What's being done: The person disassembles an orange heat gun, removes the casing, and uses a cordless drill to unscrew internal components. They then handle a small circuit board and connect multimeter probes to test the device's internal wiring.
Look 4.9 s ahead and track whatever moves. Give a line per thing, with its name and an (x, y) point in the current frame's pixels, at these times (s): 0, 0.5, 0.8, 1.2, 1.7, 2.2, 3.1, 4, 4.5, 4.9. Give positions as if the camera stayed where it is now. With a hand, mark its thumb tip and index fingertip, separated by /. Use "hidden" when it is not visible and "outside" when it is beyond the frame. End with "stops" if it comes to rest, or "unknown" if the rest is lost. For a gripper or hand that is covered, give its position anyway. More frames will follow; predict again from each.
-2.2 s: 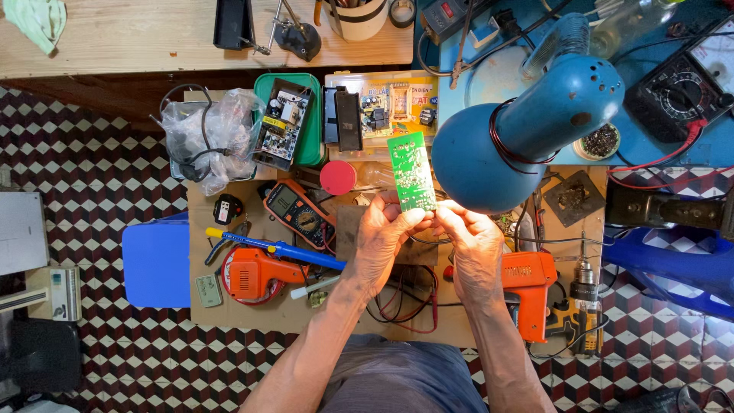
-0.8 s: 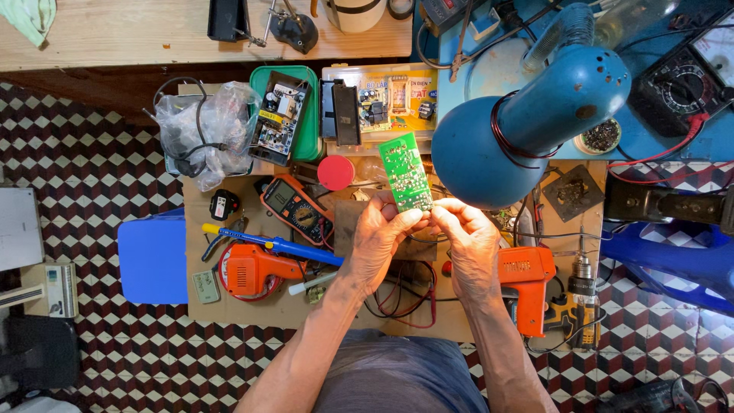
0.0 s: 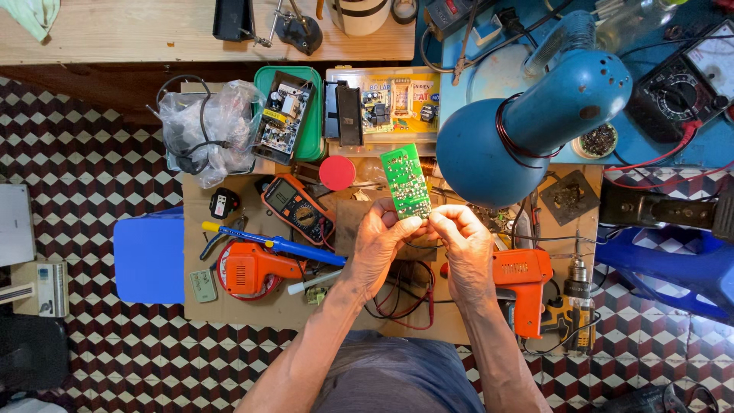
small green and tan circuit board: (406, 182) (380, 207) (341, 218) (358, 221) (356, 222) (358, 221) (356, 211) stops
small metal heat sink plate: hidden (409, 220) (401, 224) (395, 227) (397, 234) (401, 230) (388, 220) stops
left hand: (414, 219)/(408, 203) (364, 237)/(369, 230) (320, 243)/(326, 238) (341, 249)/(336, 243) (355, 269)/(347, 256) (348, 255)/(324, 230) (374, 258)/(349, 226) (337, 294)/(343, 287) (283, 272)/(277, 267) (268, 261)/(228, 249)
right hand: (436, 215)/(431, 214) (423, 244)/(417, 239) (403, 246)/(415, 231) (392, 248)/(393, 245) (399, 253)/(403, 247) (398, 251)/(403, 243) (507, 313)/(537, 290) (521, 291)/(538, 257) (524, 291)/(548, 271) (456, 305)/(475, 284)

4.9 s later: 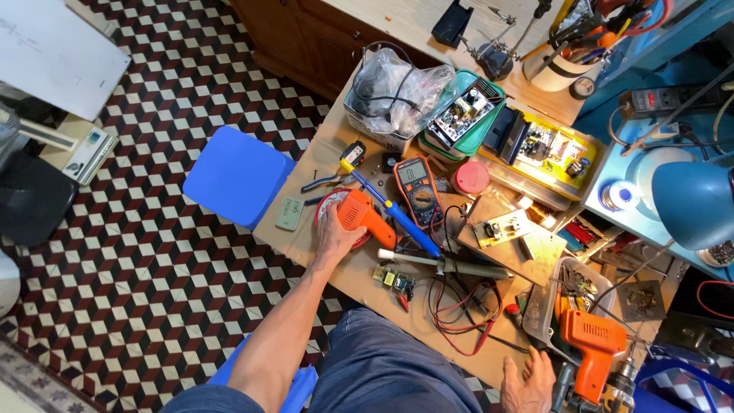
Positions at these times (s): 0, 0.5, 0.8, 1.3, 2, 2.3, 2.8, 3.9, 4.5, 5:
orange heat gun with vents: (362, 216) (353, 216) (342, 189) (351, 191) (379, 221) (491, 302) outside (653, 360) (636, 354) (634, 353)
black power cable with plug: hidden (445, 251) (445, 251) (426, 233) (517, 285) (599, 333) outside outside outside outside
left hand: (364, 229)/(336, 200) (354, 224)/(330, 206) (344, 204)/(322, 177) (348, 209)/(325, 168) (372, 240)/(352, 184) (421, 315)/(426, 240) (568, 386)/(600, 374) (574, 374)/(574, 359) (578, 365)/(575, 356) (575, 360)/(572, 353)
right hand: (507, 359)/(532, 347) (460, 315)/(473, 301) (447, 293)/(451, 283) (406, 259)/(408, 254) (395, 271)/(420, 228) (446, 282)/(491, 257) (685, 411)/(667, 389) (606, 323)/(593, 319) stops

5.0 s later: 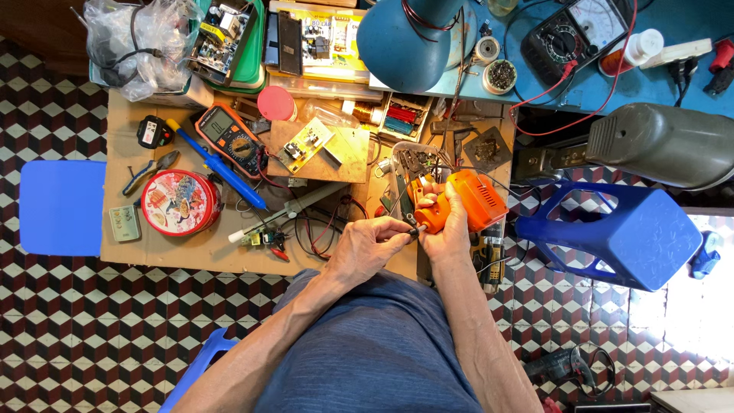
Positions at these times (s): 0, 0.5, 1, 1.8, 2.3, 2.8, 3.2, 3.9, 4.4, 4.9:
small green and tan circuit board: (305, 145) (305, 145) (305, 145) (305, 145) (305, 145) (305, 145) (305, 145) (305, 145) (305, 145) (320, 153)
orange heat gun with vents: (468, 201) (479, 202) (461, 216) (444, 212) (436, 216) (428, 218) (430, 221) (535, 288) (508, 297) (456, 253)
black power cable with plug: (413, 233) (424, 261) (397, 272) (395, 271) (397, 274) (426, 298) (400, 268) (439, 284) (436, 317) (403, 306)
left hand: (406, 236)/(410, 229) (403, 238)/(406, 220) (384, 181)/(387, 164) (360, 184)/(367, 180) (416, 211)/(413, 191) (398, 203)/(395, 198) (348, 195)/(358, 182) (408, 200)/(407, 197) (449, 179)/(444, 164) (318, 172)/(307, 135)
right hand: (451, 183)/(440, 187) (445, 204)/(438, 200) (430, 231)/(422, 223) (412, 236)/(406, 224) (409, 235)/(401, 229) (397, 243)/(394, 241) (405, 242)/(402, 241) (501, 291)/(492, 282) (471, 302)/(464, 295) (422, 269)/(418, 263)

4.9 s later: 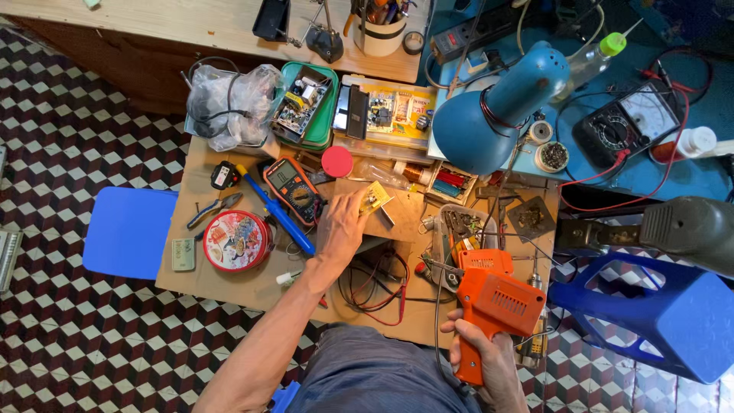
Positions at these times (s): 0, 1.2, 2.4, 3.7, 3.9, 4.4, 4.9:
small green and tan circuit board: (372, 200) (377, 174) (293, 113) stops
orange heat gun with vents: (495, 310) (485, 285) (463, 279) (373, 213) (374, 207) (376, 210) (389, 202)
black power cable with plug: (439, 356) (432, 321) hidden (372, 286) (373, 280) (376, 281) (394, 275)
left hand: (368, 217)/(363, 184) (384, 189)/(372, 178) (287, 107)/(285, 103) (335, 211)/(335, 177) (340, 209)/(347, 177) (341, 208)/(351, 183) (351, 196)/(361, 175)
right hand: (461, 322)/(456, 314) (451, 302)/(450, 296) (426, 297)/(427, 292) (355, 236)/(358, 243) (360, 243)/(373, 253) (366, 245)/(364, 245) (381, 243)/(376, 237)

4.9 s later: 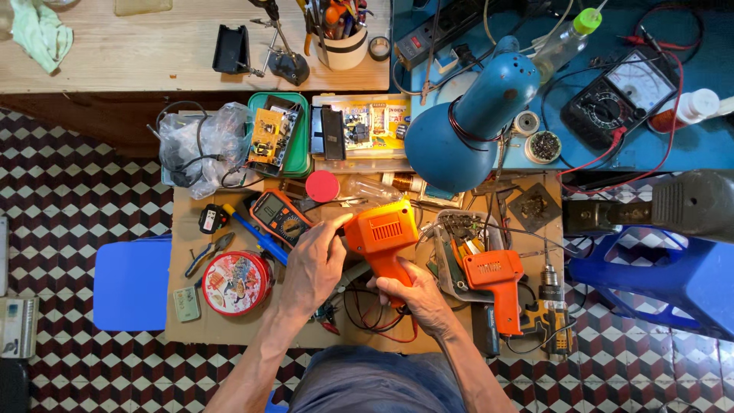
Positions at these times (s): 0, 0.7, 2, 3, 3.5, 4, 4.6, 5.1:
orange heat gun with vents: (382, 235) (408, 225) (387, 242) (394, 234) (353, 248) (351, 248) (371, 239) (365, 241)
black power cable with plug: (400, 311) (422, 308) (415, 320) (427, 319) hidden hidden (414, 296) (414, 296)
left hand: (340, 238)/(347, 214) (395, 213)/(391, 200) (367, 227)/(365, 223) (321, 211)/(330, 207) (319, 285)/(320, 278) (353, 275)/(321, 233) (371, 265)/(344, 226) (366, 270)/(337, 230)
right hand: (381, 280)/(375, 270) (405, 268)/(399, 269) (392, 283)/(386, 288) (401, 282)/(397, 278) (389, 280)/(382, 245) (391, 291)/(411, 259) (539, 355)/(529, 355) (513, 313)/(504, 313)

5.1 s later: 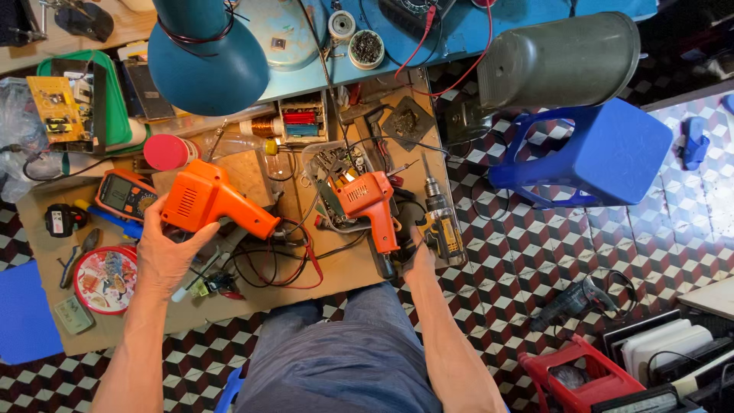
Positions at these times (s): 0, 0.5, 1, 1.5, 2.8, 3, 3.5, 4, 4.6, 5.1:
orange heat gun with vents: (208, 200) (210, 194) (190, 207) (183, 209) stops
yellow and black cordless drill: (442, 227) (491, 229) (477, 346) (291, 241) (144, 178) (137, 171) (136, 171) (129, 175) (132, 173) (133, 169)
left hand: (214, 229)/(170, 196) (220, 221)/(173, 188) (198, 235)/(149, 198) (193, 232)/(149, 183) (188, 231)/(152, 178) (188, 229)/(151, 177) (188, 232)/(154, 179) stops
right hand: (413, 231)/(410, 234) (470, 260)/(489, 263) (388, 313)/(419, 272) (249, 271)/(271, 245) (142, 218)/(162, 195) (127, 214)/(133, 183) (129, 218)/(159, 189) (132, 224)/(162, 194) (136, 223)/(160, 185) (133, 223)/(160, 186)

